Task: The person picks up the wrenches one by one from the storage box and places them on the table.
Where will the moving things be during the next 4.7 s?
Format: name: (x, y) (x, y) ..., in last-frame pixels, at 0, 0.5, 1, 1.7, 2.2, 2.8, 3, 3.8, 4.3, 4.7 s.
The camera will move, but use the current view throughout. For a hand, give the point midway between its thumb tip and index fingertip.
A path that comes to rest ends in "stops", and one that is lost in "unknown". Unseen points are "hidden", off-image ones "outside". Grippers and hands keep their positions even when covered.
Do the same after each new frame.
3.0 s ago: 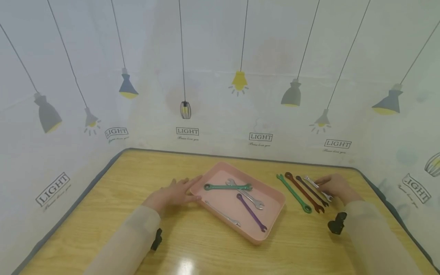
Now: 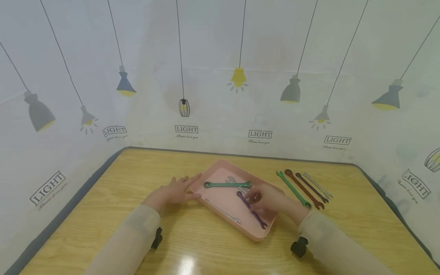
purple wrench: (252, 210) (251, 210) (248, 212) (245, 215) (246, 213) (258, 201) (268, 200) (300, 217) (316, 225) (326, 230)
right hand: (245, 201) (245, 203) (243, 206) (242, 210) (243, 209) (254, 196) (262, 195) (292, 209) (309, 216) (318, 220)

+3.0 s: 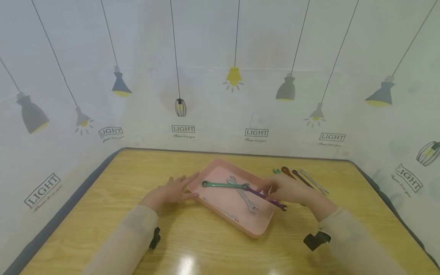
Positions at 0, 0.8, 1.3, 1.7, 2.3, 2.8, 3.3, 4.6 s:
purple wrench: (265, 197) (296, 214) (311, 221) (320, 226) stops
right hand: (259, 192) (289, 206) (306, 212) (315, 216) (318, 219) (316, 213) (292, 203) (229, 203)

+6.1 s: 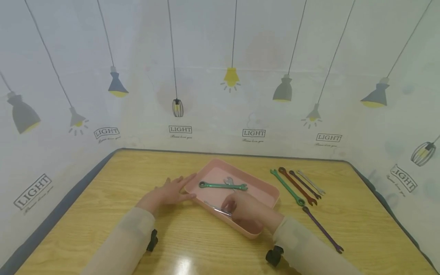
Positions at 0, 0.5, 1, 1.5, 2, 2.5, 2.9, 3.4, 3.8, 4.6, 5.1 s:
slim silver wrench: (221, 212) (225, 212) (228, 213) (239, 204) (258, 199) (282, 206) (302, 212) (323, 221) (331, 224) stops
right hand: (228, 210) (229, 210) (234, 211) (242, 203) (260, 197) (282, 205) (300, 212) (320, 218) (330, 223) stops

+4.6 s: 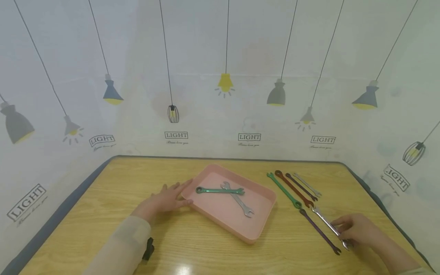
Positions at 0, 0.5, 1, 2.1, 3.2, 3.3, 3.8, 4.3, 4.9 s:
right hand: (330, 226) (328, 226) (323, 216) (270, 200) (237, 195) (236, 196) (235, 198) (237, 199) (237, 204)

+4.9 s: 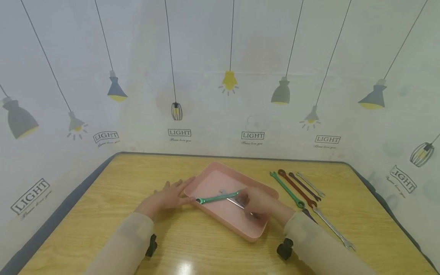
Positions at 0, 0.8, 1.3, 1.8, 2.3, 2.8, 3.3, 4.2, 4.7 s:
large silver open-end wrench: (240, 205) (241, 210) (241, 213) (242, 214) (240, 214) (239, 212) (246, 199) (280, 205) (306, 212)
right hand: (239, 203) (241, 207) (245, 210) (247, 210) (241, 211) (240, 208) (245, 195) (276, 202) (302, 207)

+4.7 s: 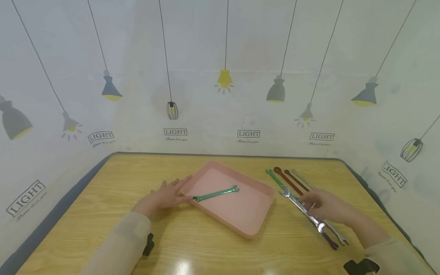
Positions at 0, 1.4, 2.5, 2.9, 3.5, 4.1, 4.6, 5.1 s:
large silver open-end wrench: (302, 209) (339, 218) (337, 218) (337, 218) (338, 220) (338, 220) (338, 220) hidden
right hand: (298, 204) (333, 212) (331, 211) (331, 212) (330, 211) (312, 200) (287, 196) (263, 189)

